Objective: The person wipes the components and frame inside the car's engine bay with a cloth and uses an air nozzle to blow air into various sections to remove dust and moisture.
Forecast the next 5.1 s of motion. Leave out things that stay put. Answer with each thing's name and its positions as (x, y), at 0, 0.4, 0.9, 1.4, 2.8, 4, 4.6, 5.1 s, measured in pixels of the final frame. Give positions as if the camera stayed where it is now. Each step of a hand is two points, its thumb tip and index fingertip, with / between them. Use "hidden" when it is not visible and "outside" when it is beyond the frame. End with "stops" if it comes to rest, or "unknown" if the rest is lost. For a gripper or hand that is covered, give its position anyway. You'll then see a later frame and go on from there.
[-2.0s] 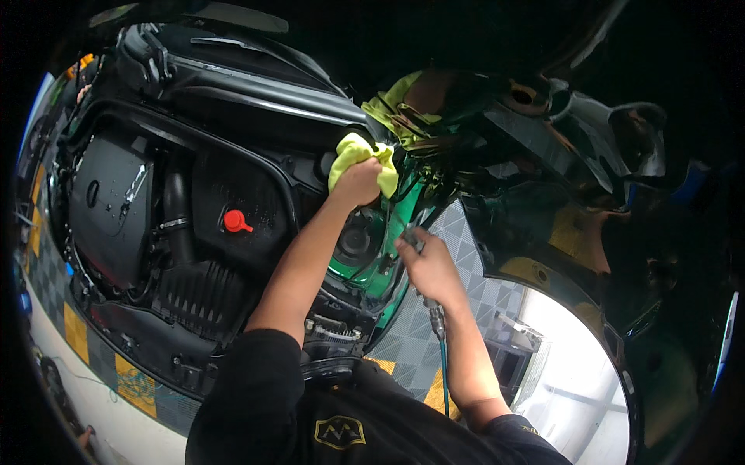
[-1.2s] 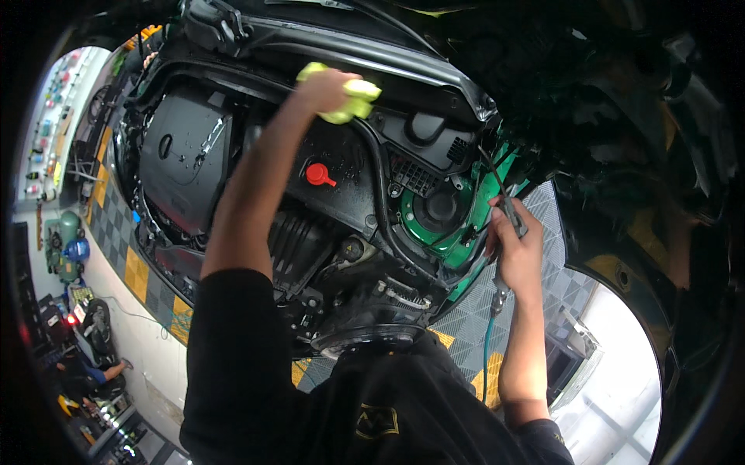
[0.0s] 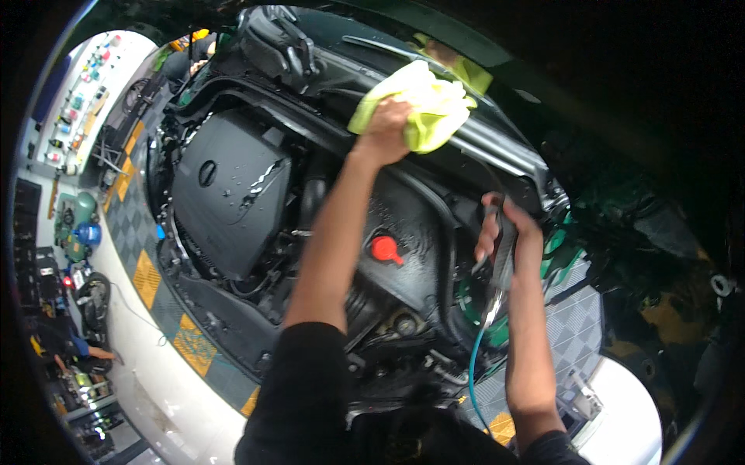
yellow-green microfiber cloth: (419, 107) (281, 76) (448, 91) (213, 246) (194, 165) (232, 276) (348, 141) (436, 269)
gray air blow gun with teal hose: (503, 244) (527, 306) (550, 316) (483, 231) (532, 317) (368, 198) (524, 345) (534, 394)
left hand: (400, 129)/(405, 110) (328, 97)/(309, 84) (444, 106)/(442, 103) (193, 267)/(200, 255) (183, 176)/(181, 167) (202, 309)/(199, 292) (386, 151)/(376, 143) (456, 308)/(457, 301)
right hand: (505, 201)/(481, 201) (535, 272)/(513, 270) (566, 277)/(541, 272) (482, 187)/(464, 190) (540, 277)/(520, 275) (375, 144)/(354, 150) (507, 332)/(503, 330) (516, 384)/(512, 381)

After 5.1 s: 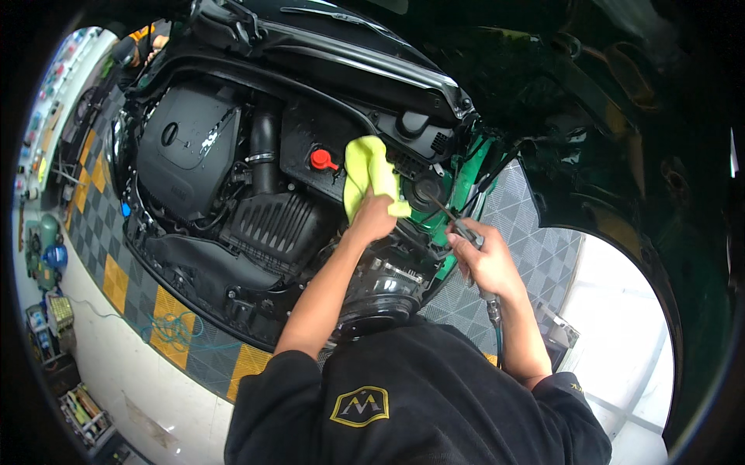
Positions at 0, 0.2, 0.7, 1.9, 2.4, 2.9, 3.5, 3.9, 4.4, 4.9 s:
yellow-green microfiber cloth: (370, 177) (388, 243) (352, 208) (411, 191) (430, 204) (449, 185) (373, 282) (344, 214) (295, 165) (329, 146)
gray air blow gun with teal hose: (475, 249) (473, 252) (454, 199) (479, 242) (483, 246) (495, 231) (489, 191) (466, 229) (425, 215) (418, 202)
left hand: (393, 209)/(394, 204) (390, 259)/(393, 252) (354, 219)/(353, 184) (423, 216)/(427, 201) (443, 224)/(451, 214) (457, 190)/(456, 179) (366, 269)/(376, 257) (333, 214)/(336, 196) (295, 163)/(287, 150) (353, 145)/(354, 133)
right hand: (451, 236)/(450, 240) (449, 238)/(449, 243) (428, 181)/(437, 191) (465, 227)/(472, 224) (472, 231)/(475, 232) (482, 218)/(488, 218) (484, 172)/(491, 175) (447, 201)/(443, 210) (403, 198)/(402, 207) (395, 191)/(393, 198)

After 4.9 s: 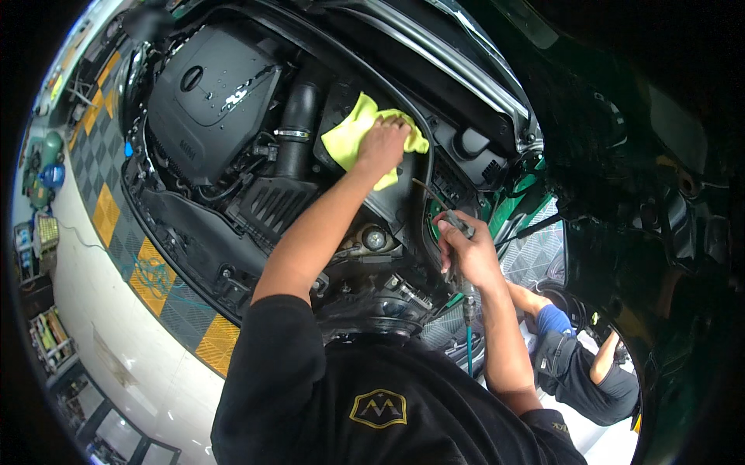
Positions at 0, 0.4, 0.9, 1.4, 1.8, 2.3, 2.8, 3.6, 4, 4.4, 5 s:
yellow-green microfiber cloth: (367, 137) (274, 99) (330, 127) (322, 120) (364, 198) (372, 215) (406, 206) (428, 214) (388, 254) (397, 258) (405, 280)
gray air blow gun with teal hose: (461, 242) (450, 219) (463, 214) (455, 240) (486, 267) (475, 306) (503, 323) (497, 350) (476, 349) (482, 361) (500, 350)
left hand: (394, 144)/(399, 131) (271, 88)/(266, 79) (367, 144)/(364, 122) (343, 140)/(343, 118) (386, 220)/(394, 195) (387, 240)/(395, 222) (433, 252)/(431, 240) (432, 202)/(429, 185) (436, 260)/(426, 242) (412, 248)/(406, 234) (430, 278)/(423, 264)
right hand: (440, 223)/(435, 228) (433, 192)/(425, 201) (447, 176)/(434, 187) (445, 204)/(431, 213) (474, 233)/(460, 240) (453, 282)/(460, 297) (485, 300)/(486, 317) (503, 323)/(490, 325) (484, 325)/(470, 326) (482, 340)/(473, 342) (485, 341)/(483, 344)

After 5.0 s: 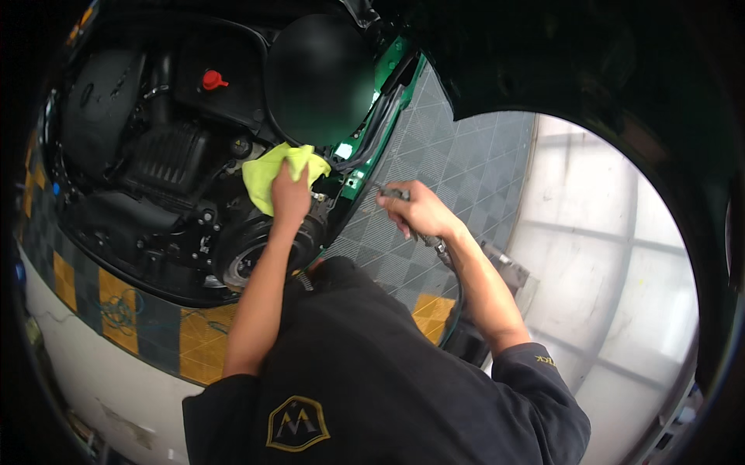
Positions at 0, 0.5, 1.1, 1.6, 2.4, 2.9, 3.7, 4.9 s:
yellow-green microfiber cloth: (283, 176) (281, 176) (282, 162) (351, 169) (401, 63) (400, 97) (438, 37) (387, 33)
gray air blow gun with teal hose: (407, 209) (418, 162) (453, 209) (509, 207) (519, 112) (457, 25) (499, 27) (500, 15)
left hand: (306, 164)/(297, 156) (312, 170)/(303, 158) (297, 151)/(286, 148) (349, 170)/(342, 155) (407, 67)/(400, 64) (378, 100)/(371, 99) (438, 32)/(426, 25) (404, 37)/(408, 44)
right hand: (381, 201)/(384, 210) (400, 142)/(408, 140) (433, 200)/(437, 193) (499, 202)/(493, 201) (512, 109)/(506, 111) (440, 28)/(450, 34) (488, 25)/(488, 32) (494, 13)/(494, 20)

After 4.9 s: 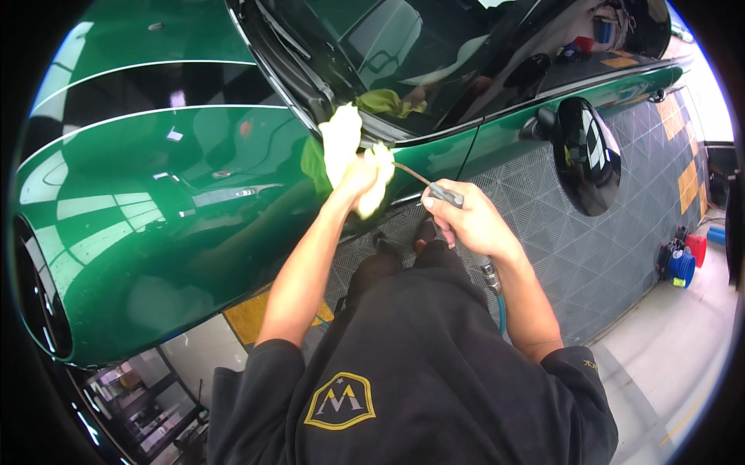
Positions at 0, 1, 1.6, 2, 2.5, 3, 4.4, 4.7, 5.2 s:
yellow-green microfiber cloth: (354, 157) (414, 102) (397, 104) (362, 99) (393, 193) (319, 292) (354, 245) (343, 242) (272, 292)
gray air blow gun with teal hose: (454, 207) (476, 218) (497, 234) (433, 192) (442, 246) (394, 212) (393, 247) (399, 242) (361, 243)
left hand: (374, 168)/(380, 176) (427, 121)/(423, 122) (421, 115)/(418, 114) (354, 82)/(349, 83) (382, 236)/(387, 225) (293, 272)/(299, 268) (377, 239)/(368, 232) (325, 249)/(320, 243) (278, 280)/(280, 280)
right hand: (428, 201)/(429, 211) (453, 208)/(453, 217) (474, 224)/(471, 227) (402, 186)/(418, 192) (410, 239)/(433, 233) (369, 199)/(380, 208) (373, 245)/(378, 250) (379, 243)/(385, 246) (350, 245)/(347, 245)

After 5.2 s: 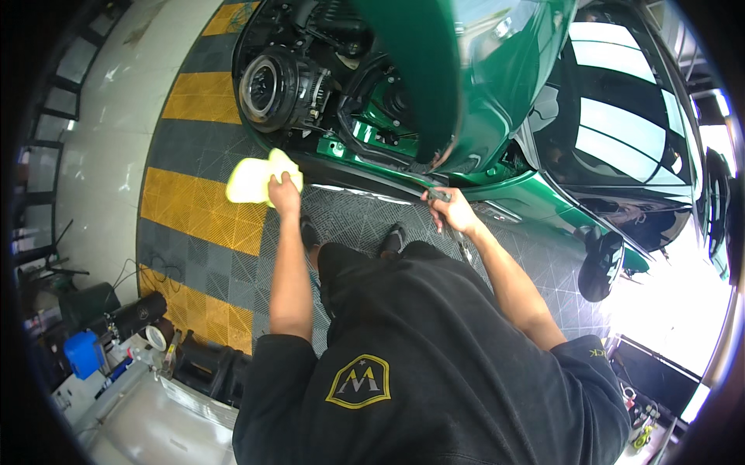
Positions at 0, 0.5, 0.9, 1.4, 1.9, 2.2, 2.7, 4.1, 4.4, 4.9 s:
yellow-green microfiber cloth: (262, 179) (318, 196) (341, 172) (263, 169) (372, 145) (377, 142) (409, 172) (305, 202) (300, 192) (325, 166)
gray air blow gun with teal hose: (446, 208) (397, 196) (393, 205) (460, 247) (436, 254) (449, 255) (458, 266) (385, 204) (354, 193) (363, 201)
left hand: (285, 172)/(279, 174) (304, 181)/(308, 183) (373, 195)/(372, 175) (281, 179)/(278, 174) (372, 160)/(385, 147) (386, 163)/(390, 155) (457, 187)/(445, 181) (298, 199)/(307, 207) (296, 194)/(310, 194) (339, 178)/(341, 172)
right hand: (434, 202)/(426, 200) (386, 183)/(381, 180) (383, 196)/(379, 192) (458, 224)/(450, 220) (437, 233)/(426, 229) (453, 231)/(443, 225) (455, 240)/(446, 234) (380, 185)/(372, 186) (345, 171)/(340, 176) (361, 173)/(355, 177)

